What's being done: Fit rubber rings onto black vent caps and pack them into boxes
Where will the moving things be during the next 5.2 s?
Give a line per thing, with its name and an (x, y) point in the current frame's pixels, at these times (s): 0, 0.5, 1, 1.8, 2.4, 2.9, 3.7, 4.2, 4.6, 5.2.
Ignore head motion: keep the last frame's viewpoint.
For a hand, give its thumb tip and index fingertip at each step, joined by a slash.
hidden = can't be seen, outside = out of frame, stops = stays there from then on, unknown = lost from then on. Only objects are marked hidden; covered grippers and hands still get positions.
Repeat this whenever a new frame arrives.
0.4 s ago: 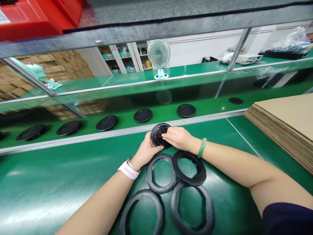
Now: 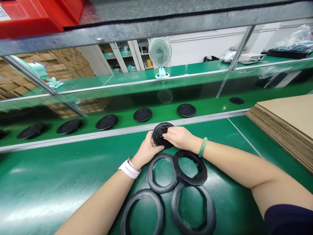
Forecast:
black plastic ring: (163, 135) (163, 135) (163, 136) (164, 136) (163, 138) (162, 137) (162, 137) (162, 137) (148, 151) (170, 119)
black louvered vent disc: (163, 135) (163, 135) (163, 136) (164, 136) (163, 138) (162, 137) (162, 137) (162, 137) (148, 151) (170, 119)
left hand: (166, 147)/(159, 134) (165, 147)/(158, 135) (165, 148)/(159, 135) (165, 149)/(160, 136) (165, 151)/(162, 136) (166, 150)/(160, 135) (165, 146)/(158, 130) (160, 137)/(158, 131) (164, 139)/(159, 131) (170, 176)/(174, 149)
right hand: (165, 137)/(164, 137) (164, 137)/(164, 137) (165, 138)/(164, 137) (166, 140)/(165, 139) (166, 140)/(165, 140) (167, 140)/(161, 133) (165, 131)/(167, 129) (162, 138)/(162, 128) (165, 136)/(166, 129) (174, 114)/(173, 116)

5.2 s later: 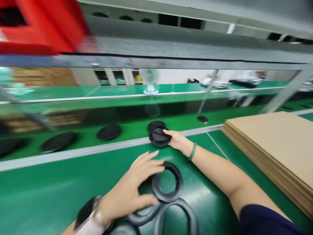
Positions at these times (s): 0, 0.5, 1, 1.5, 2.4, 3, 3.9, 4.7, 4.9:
black plastic ring: (160, 136) (185, 120) (169, 123) stops
black louvered vent disc: (160, 136) (185, 120) (169, 123) stops
black plastic ring: (167, 181) (165, 168) (151, 153) (145, 146) (149, 151) stops
black louvered vent disc: (202, 119) (202, 119) (201, 121) (188, 118) (140, 153) (140, 153) (139, 154) (144, 152) (144, 152)
left hand: (158, 196)/(163, 165) (155, 167)/(159, 166) (144, 153)/(147, 148) (141, 149)/(144, 146) (151, 163)/(147, 150) stops
right hand: (163, 129)/(162, 131) (189, 121)/(188, 117) (202, 120)/(202, 120) (192, 115)/(193, 115) (151, 152)/(150, 152) (151, 151)/(151, 152) (151, 151)/(150, 151) (149, 152)/(149, 151) (151, 151)/(147, 149)

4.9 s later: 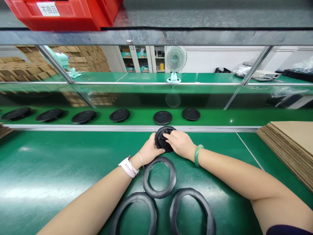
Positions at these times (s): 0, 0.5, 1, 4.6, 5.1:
left hand: (166, 151)/(162, 137) (167, 149)/(160, 134) (162, 138)/(160, 133) unknown
right hand: (167, 139)/(164, 136) (171, 131)/(169, 128) (164, 139)/(165, 130) unknown

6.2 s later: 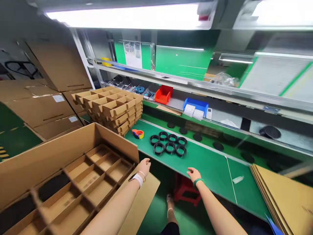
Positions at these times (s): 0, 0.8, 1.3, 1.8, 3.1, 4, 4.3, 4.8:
round black vent cap: hidden (165, 120) (160, 123) (162, 124) (162, 124) (162, 132) (168, 130) (168, 130)
round black vent cap: hidden (177, 124) (177, 124) (177, 127) (151, 137) (153, 135) stops
round black vent cap: hidden (185, 127) (185, 127) (185, 127) (185, 127) (185, 127) (187, 129) (173, 131)
left hand: (152, 160)/(150, 159) (145, 143)/(139, 142) (145, 143)/(139, 141) (145, 143)/(139, 142) (144, 143)/(139, 142) (147, 142)/(140, 140) stops
right hand: (186, 169)/(187, 170) (164, 125)/(165, 121) (158, 133)/(158, 127) (176, 128)/(178, 125) (150, 141)/(148, 135) (163, 131)/(163, 128) (183, 131)/(187, 128) (169, 137)/(171, 130)

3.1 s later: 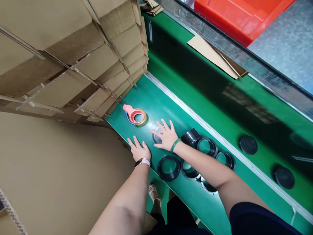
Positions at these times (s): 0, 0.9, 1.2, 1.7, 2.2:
round black vent cap: (192, 134) (185, 126) (197, 121) stops
round black vent cap: (158, 135) (163, 129) stops
round black vent cap: (248, 144) (248, 144) (251, 141) (214, 146) (210, 148)
left hand: (144, 142)/(134, 137) (149, 142)/(136, 136) (149, 142)/(137, 136) (150, 143)/(137, 136) (151, 145)/(138, 137)
right hand: (155, 146)/(152, 130) (186, 126)/(188, 115) (232, 133)/(246, 128) (197, 150)/(207, 135) (221, 140)/(235, 131)

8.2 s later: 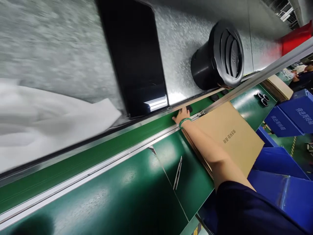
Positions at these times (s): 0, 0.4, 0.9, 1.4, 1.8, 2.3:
round black vent cap: (187, 110) (146, 165) hidden hidden hidden hidden
right hand: (174, 117)/(181, 110) (157, 117)/(169, 113) unknown

